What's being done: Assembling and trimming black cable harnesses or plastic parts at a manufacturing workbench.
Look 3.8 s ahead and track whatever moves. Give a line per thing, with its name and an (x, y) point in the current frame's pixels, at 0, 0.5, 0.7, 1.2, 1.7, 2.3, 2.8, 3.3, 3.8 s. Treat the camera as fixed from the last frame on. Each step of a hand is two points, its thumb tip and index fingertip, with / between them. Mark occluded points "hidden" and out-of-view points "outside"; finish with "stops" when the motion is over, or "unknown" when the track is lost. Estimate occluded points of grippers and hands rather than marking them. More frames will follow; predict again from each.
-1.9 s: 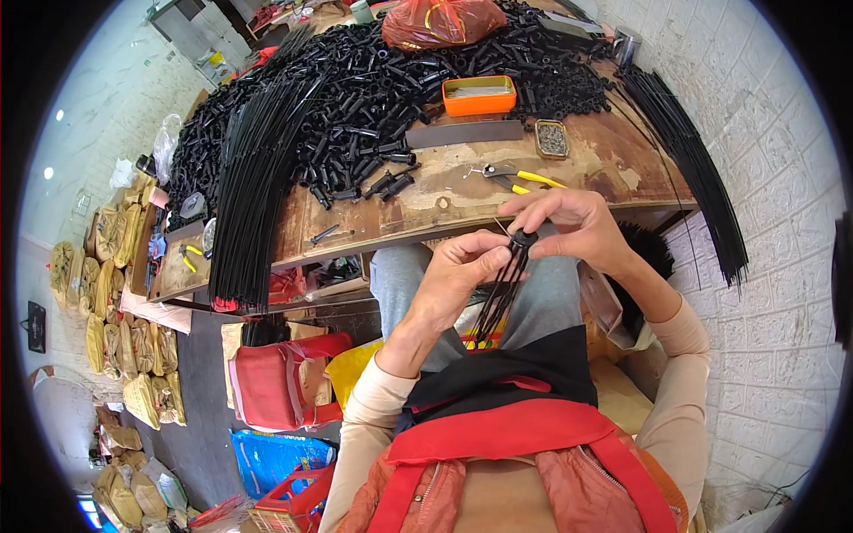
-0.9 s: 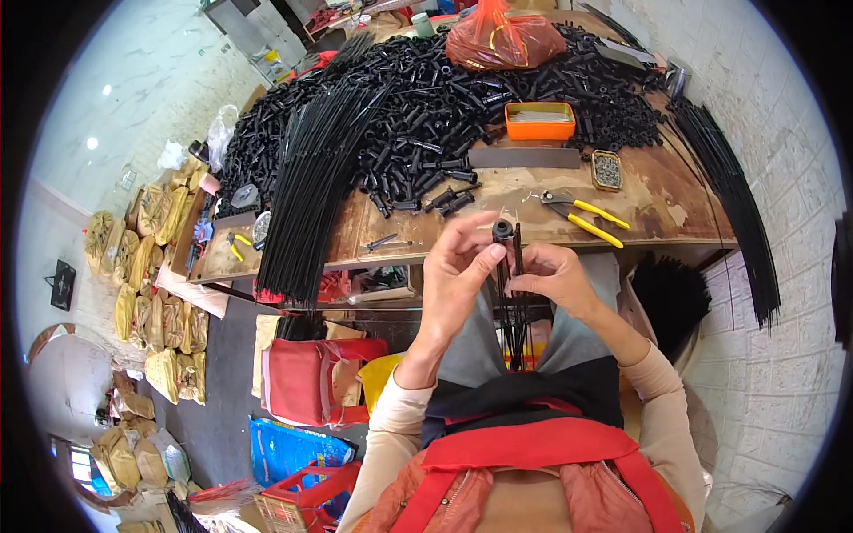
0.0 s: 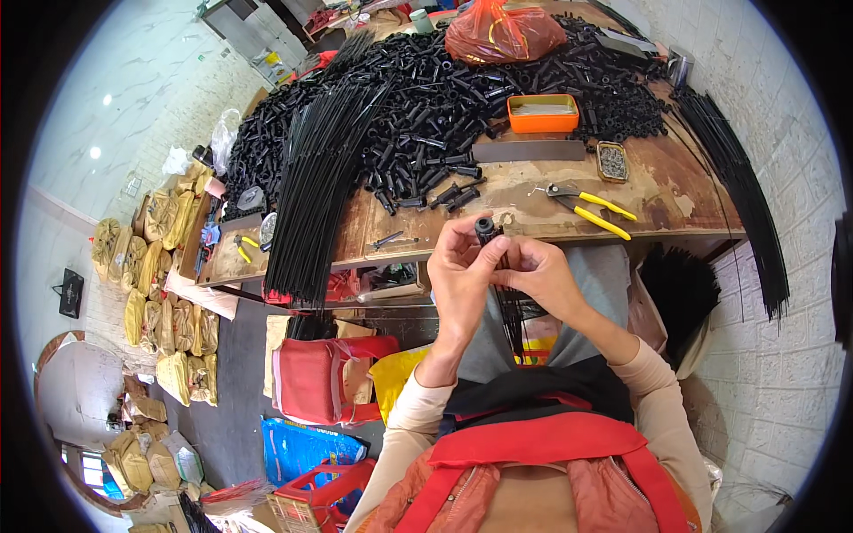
black hub with attached thin ribs: (501, 270) (495, 268) (478, 241) (481, 232) (537, 275) (541, 284) (537, 301) (493, 263) (500, 273)
yellow-handled end-cutting pliers: (589, 208) (589, 208) (589, 208) (582, 216) (576, 255) (549, 312) (533, 305) (540, 278) (520, 292)
left hand: (501, 240)/(487, 217) (487, 233)/(496, 211) (473, 223)/(481, 205) (500, 232)/(500, 221) (537, 283)/(529, 276) (550, 294)/(538, 286) (546, 310)/(541, 296) (501, 266)/(496, 263) (499, 280)/(492, 250)
right hand: (493, 276)/(515, 273) (501, 288)/(502, 287) (501, 287)/(503, 286) (597, 212)/(611, 197) (565, 258)/(570, 232) (557, 291)/(560, 265) (563, 297)/(551, 294) (569, 277)/(567, 268) (567, 276)/(542, 245)

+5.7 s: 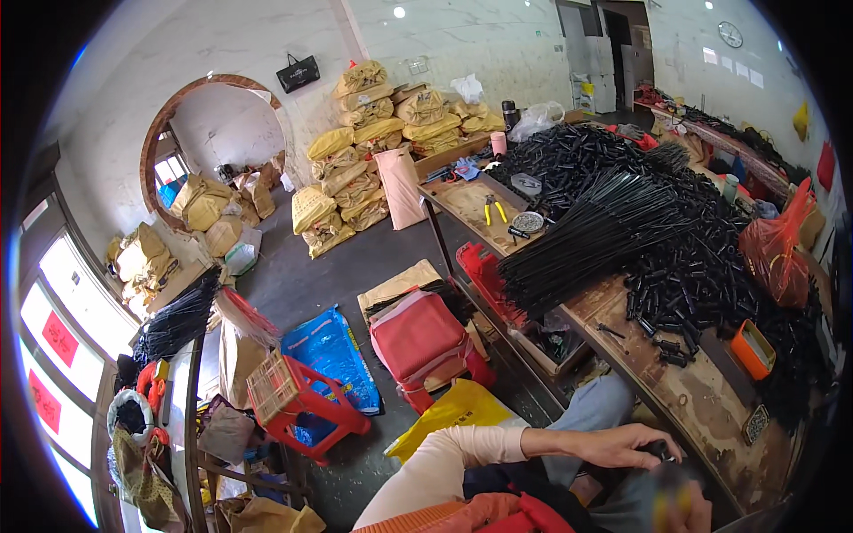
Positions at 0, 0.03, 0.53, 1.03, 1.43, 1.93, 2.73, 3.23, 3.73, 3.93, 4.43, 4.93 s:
black hub with attached thin ribs: (657, 450) (655, 454) (655, 445) (653, 449) (638, 446) (635, 450) (684, 428) (680, 428) hidden hidden hidden (649, 449)
yellow-handled end-cutting pliers: (666, 490) (664, 493) (668, 490) (659, 500) (649, 492) (660, 487) (759, 436) (761, 413) (761, 412) (716, 437) (712, 449) (695, 462)
left hand: (660, 467)/(675, 457) (659, 470)/(674, 461) (661, 463)/(677, 455) (657, 464)/(669, 462) (641, 460)/(654, 457) (643, 467)/(644, 456) (682, 432)/(694, 437) (680, 426)/(684, 437) (670, 423)/(685, 425) (659, 430)/(675, 426) (658, 435)/(677, 417) (664, 425)/(677, 434)
right hand: (673, 504)/(675, 496) (668, 508)/(668, 500) (658, 510)/(663, 499) (651, 520)/(646, 509) (634, 509)/(614, 512) (655, 500)/(651, 493) (767, 447)/(770, 435) (768, 429)/(770, 420) (739, 414)/(740, 413) (692, 447)/(693, 440) (680, 452)/(683, 443) (667, 452)/(673, 447)

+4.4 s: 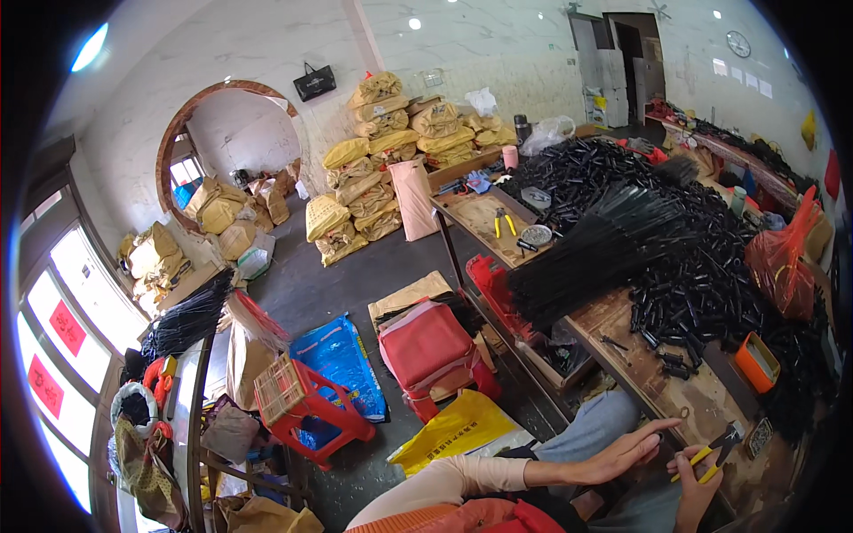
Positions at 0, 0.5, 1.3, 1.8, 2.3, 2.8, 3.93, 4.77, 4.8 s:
black hub with attached thin ribs: hidden (648, 452) (643, 453) (642, 448) (652, 439) (654, 445) (578, 342) (515, 427) (526, 431)
yellow-handled end-cutting pliers: (713, 453) (688, 469) (682, 482) (680, 466) (660, 481) (664, 491) (776, 482) (774, 479) (780, 486)
left hand: (658, 438)/(678, 421) (663, 427)/(677, 438) (656, 432)/(673, 441) (658, 428)/(675, 433) (666, 418)/(662, 443) (667, 427)/(658, 448) (600, 218)/(620, 252) (511, 431)/(509, 426) (504, 431)/(503, 423)
right hand: (680, 456)/(683, 448) (666, 455)/(672, 450) (662, 460)/(671, 454) (663, 450)/(673, 444) (659, 489)/(660, 481) (666, 489)/(660, 510) (769, 489)/(783, 482) (768, 489)/(780, 478) (767, 487)/(778, 477)

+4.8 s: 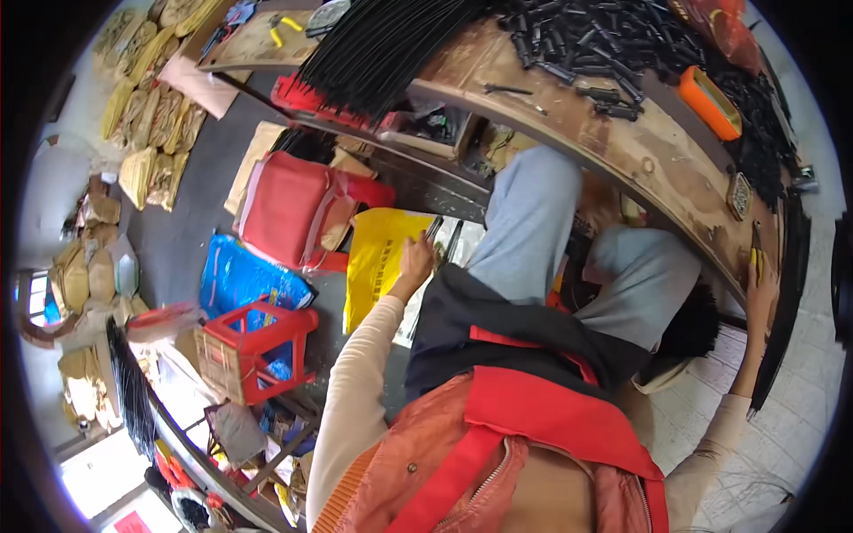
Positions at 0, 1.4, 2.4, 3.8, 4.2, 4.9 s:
red plastic bag of parts: (720, 27) (720, 27) (715, 17) (705, 21) (687, 13) (690, 20)
handful of black plastic tubes: hidden hidden hidden hidden (690, 7) (696, 28)
left hand: (411, 250)/(405, 242) (467, 193)/(470, 191) (667, 74)/(680, 90) (707, 10)/(709, 8) outside (709, 18)/(710, 17)
right hand: (742, 252)/(749, 241) (785, 265)/(784, 272) (725, 8)/(725, 9) (703, 18)/(702, 10) (697, 28)/(696, 19) (686, 8)/(691, 4)

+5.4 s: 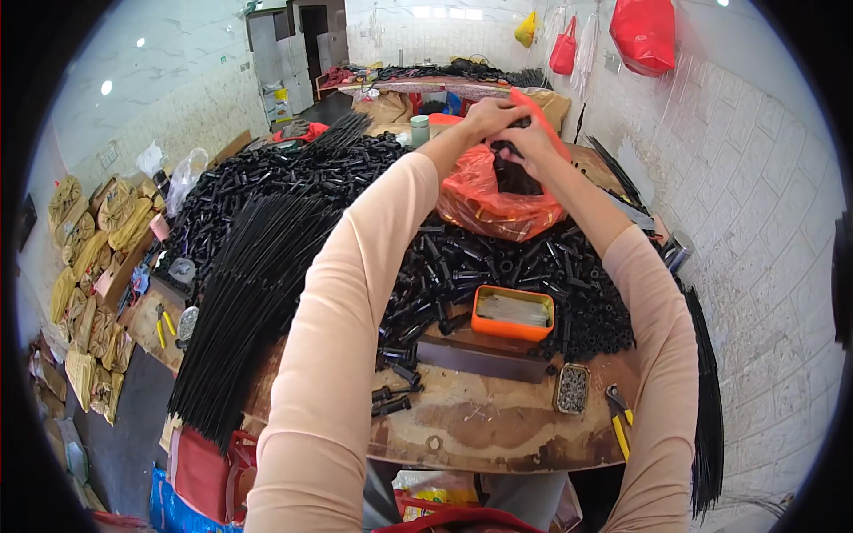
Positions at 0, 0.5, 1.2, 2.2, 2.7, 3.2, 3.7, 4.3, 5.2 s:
handful of black plastic tubes: (510, 137) (401, 235) (355, 290) hidden hidden hidden hidden hidden hidden
black plastic tube: hidden hidden (244, 463) (244, 463) (244, 463) (244, 463) (249, 446) hidden hidden
left hand: (527, 112)/(520, 113) (420, 208)/(410, 217) (346, 273)/(347, 267) (286, 429)/(281, 416) (297, 411)/(299, 404) (293, 456)/(294, 447) (294, 381)/(284, 366) (280, 358)/(272, 332) (369, 484)/(390, 484)
right hand: (488, 136)/(499, 119) (379, 250)/(402, 216) (351, 317)/(347, 264) (678, 420)/(673, 411) (620, 438)/(612, 430) (608, 442)/(599, 435) (583, 464)/(573, 456) (671, 414)/(675, 409) (701, 359)/(704, 359)

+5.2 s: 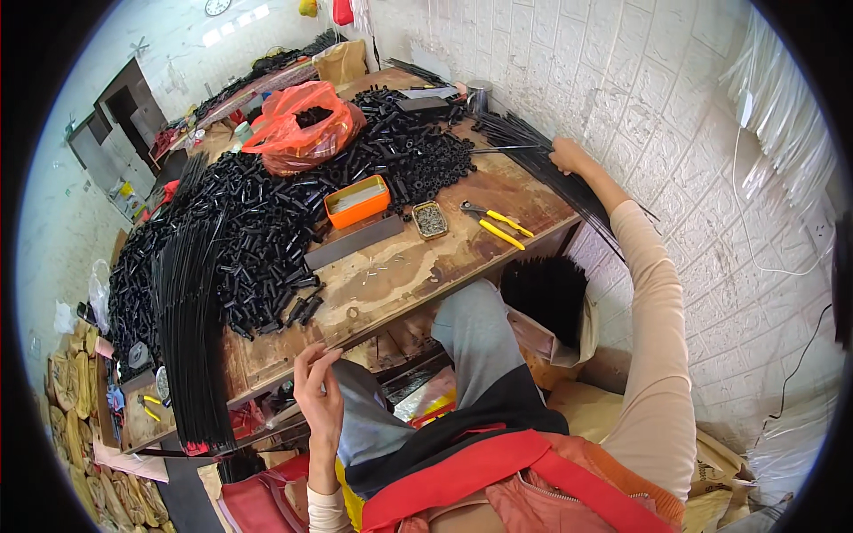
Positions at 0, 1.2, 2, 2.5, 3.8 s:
small bundle of thin black ribs: (533, 148) (428, 130) (211, 278) (239, 250) hidden
steel mug with lid: (478, 97) (478, 97) (478, 97) (460, 93) (408, 370)
left hand: (326, 367)/(336, 354) (410, 209)/(417, 194) (218, 273)/(215, 266) (251, 264)/(242, 252) (401, 405)/(409, 335)
right hand: (553, 157)/(559, 157) (409, 79)/(416, 93) (459, 108)/(458, 112) (463, 101)/(458, 113) (460, 373)/(466, 390)

